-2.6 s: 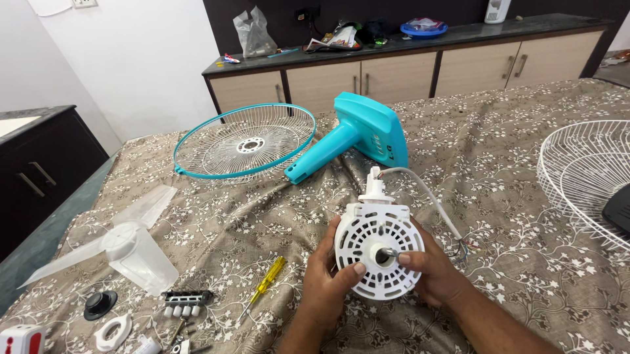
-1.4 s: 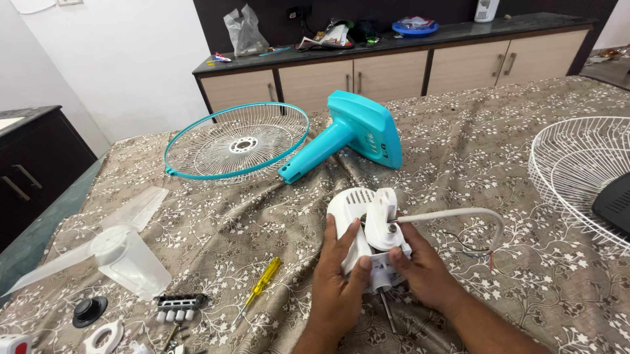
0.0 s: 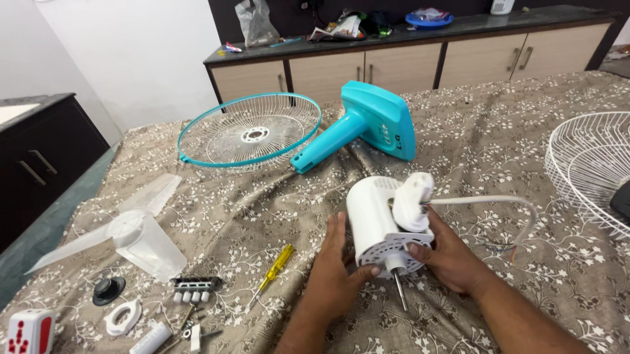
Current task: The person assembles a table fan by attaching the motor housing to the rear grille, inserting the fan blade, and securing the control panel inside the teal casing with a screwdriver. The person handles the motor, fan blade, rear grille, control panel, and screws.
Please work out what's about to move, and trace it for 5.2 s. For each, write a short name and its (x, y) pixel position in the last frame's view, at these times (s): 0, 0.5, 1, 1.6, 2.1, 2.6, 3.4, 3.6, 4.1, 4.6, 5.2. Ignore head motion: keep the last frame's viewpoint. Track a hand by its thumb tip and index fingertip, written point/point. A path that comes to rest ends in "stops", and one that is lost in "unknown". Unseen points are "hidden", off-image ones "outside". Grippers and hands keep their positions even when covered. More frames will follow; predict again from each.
white fan motor housing with cord: (386, 224) (394, 219) (383, 228) (363, 232) (344, 216) (348, 210) stops
left hand: (378, 266)/(338, 208) (379, 248)/(358, 218) (386, 266)/(330, 198) (369, 262)/(322, 198) (328, 239)/(322, 215) (325, 232)/(313, 218) (312, 233)/(302, 224) (308, 261)/(307, 249) outside/(302, 324) outside/(302, 325) (327, 268)/(320, 262)
right hand: (410, 244)/(411, 208) (433, 231)/(410, 205) (436, 218)/(393, 223) (447, 199)/(403, 209) (420, 210)/(404, 204) (465, 206)/(458, 205) (422, 300)/(420, 258) (428, 302)/(428, 264) (446, 318)/(429, 278) (430, 297)/(435, 267) (373, 254)/(387, 198)

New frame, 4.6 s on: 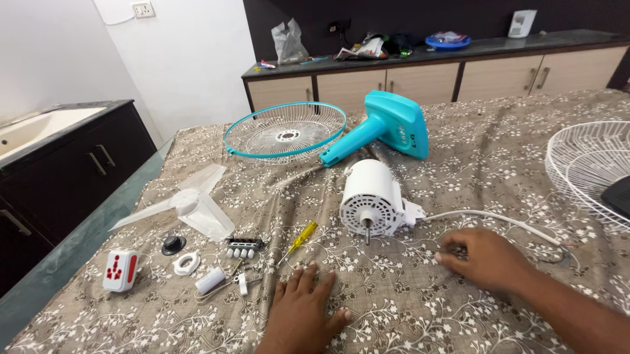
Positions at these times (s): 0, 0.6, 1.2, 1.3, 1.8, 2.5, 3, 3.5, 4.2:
white fan motor housing with cord: (372, 198) (372, 198) (378, 187) (381, 185) (393, 181) stops
left hand: (349, 313)/(330, 274) (351, 235)/(345, 232) (369, 232)/(364, 220) (376, 238)/(371, 216) (358, 239)/(364, 233) (342, 230)/(332, 226) (310, 266)/(308, 256) (317, 260)/(311, 258) (325, 261)/(318, 256)
right hand: (437, 262)/(443, 242) (390, 229)/(403, 183) (391, 217)/(413, 179) (393, 212)/(416, 179) (399, 199)/(427, 178) (398, 212)/(414, 181) (379, 259)/(363, 237) (361, 245)/(356, 244) (343, 250)/(337, 243)

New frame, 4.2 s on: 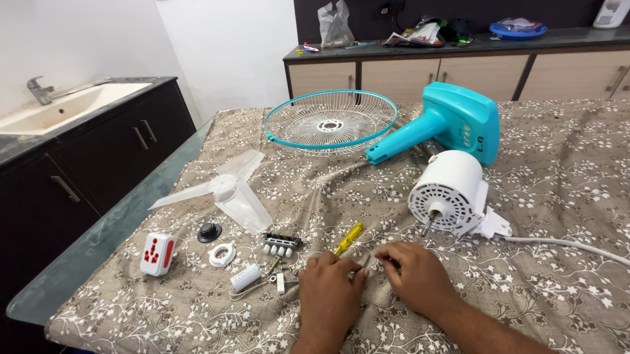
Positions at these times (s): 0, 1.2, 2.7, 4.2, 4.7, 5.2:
white fan motor housing with cord: (449, 192) (449, 192) (449, 192) (430, 201) (413, 214) (418, 213)
left hand: (366, 274)/(358, 267) (257, 271)/(250, 259) (257, 269)/(248, 261) (439, 209)/(398, 203) (423, 244)/(388, 228) (417, 254)/(384, 226)
right hand: (385, 263)/(378, 253) (371, 274)/(363, 262) (529, 272)/(529, 258) (468, 249)/(481, 203) (460, 266)/(462, 216) (496, 278)/(493, 235)

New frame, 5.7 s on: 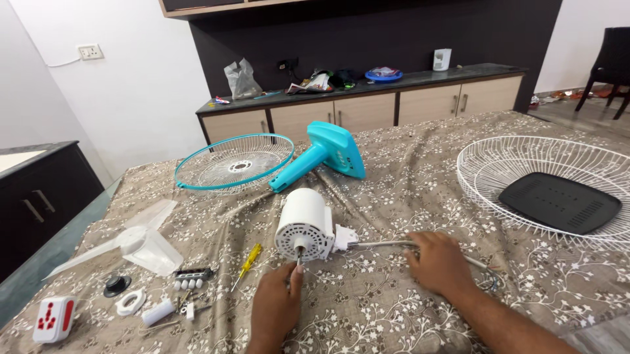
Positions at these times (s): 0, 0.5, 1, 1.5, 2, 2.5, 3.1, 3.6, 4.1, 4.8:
white fan motor housing with cord: (305, 225) (305, 225) (305, 225) (305, 225) (305, 225) (305, 225) (305, 225) (304, 223) (266, 195) (259, 198)
teal fan base casing: (329, 150) (329, 150) (329, 150) (329, 150) (329, 150) (336, 153) (420, 162) stops
left hand: (299, 269)/(295, 267) (300, 273)/(294, 279) (283, 262)/(288, 270) (257, 228)/(267, 237) (265, 228)/(267, 234) (266, 227)/(270, 235) (280, 234)/(267, 245) (287, 238)/(308, 261) (260, 212)/(271, 226) (260, 208)/(273, 219)
right hand: (404, 255)/(409, 241) (421, 245)/(417, 240) (413, 245)/(412, 242) (376, 238)/(378, 217) (349, 187)/(375, 158) (343, 180)/(358, 180) (402, 198)/(423, 182) (403, 207)/(420, 188) (402, 204)/(419, 190) (406, 207)/(418, 203)

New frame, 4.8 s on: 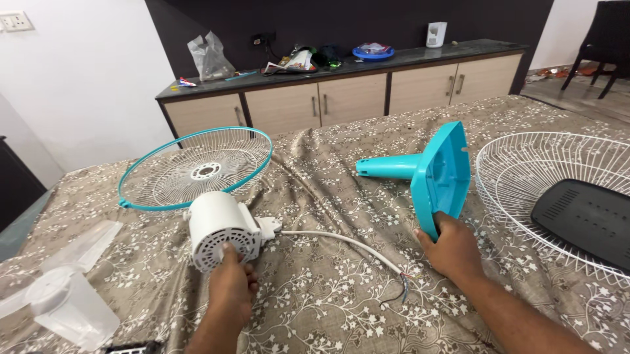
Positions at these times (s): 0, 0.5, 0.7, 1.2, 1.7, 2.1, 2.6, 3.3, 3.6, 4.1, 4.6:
teal fan base casing: (436, 177) (406, 175) (336, 220) (294, 219) (319, 277) (350, 311) (351, 300) (344, 327) stops
left hand: (227, 246)/(246, 258) (330, 280)/(323, 280) (348, 284)/(334, 266) (267, 304)/(265, 277) (250, 347)/(267, 307) (288, 317)/(282, 279) outside/(282, 333) outside/(245, 345) outside outside outside
right hand: (418, 234)/(432, 228) (402, 248)/(412, 240) (381, 282)/(380, 277) (383, 299)/(372, 271) (437, 228)/(442, 207) (426, 230)/(428, 231) (418, 255)/(419, 240) (429, 274)/(444, 257) (386, 335)/(419, 287) (380, 353)/(396, 321) outside

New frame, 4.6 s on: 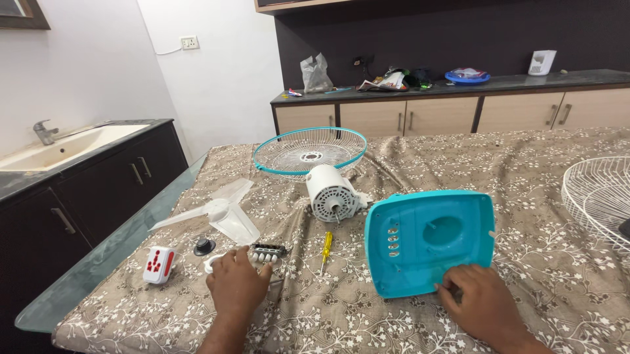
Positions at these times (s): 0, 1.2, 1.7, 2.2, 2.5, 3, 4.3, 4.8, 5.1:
white cylindrical capacitor with wires: hidden (224, 260) (314, 264) (391, 282) (401, 295) (395, 294) (404, 303) stops
left hand: (267, 266)/(242, 248) (225, 265)/(217, 253) (313, 269)/(310, 251) (399, 294)/(372, 257) (406, 308)/(395, 270) (415, 306)/(394, 274) (413, 306)/(402, 299) (406, 305)/(399, 293) (406, 306)/(399, 293)
right hand: (437, 289)/(449, 286) (438, 290)/(452, 289) (436, 288)/(448, 287) (407, 293)/(407, 304) (421, 287)/(418, 301) (438, 280)/(433, 292) (440, 280)/(431, 273) (473, 267)/(461, 267) (465, 277)/(455, 278)

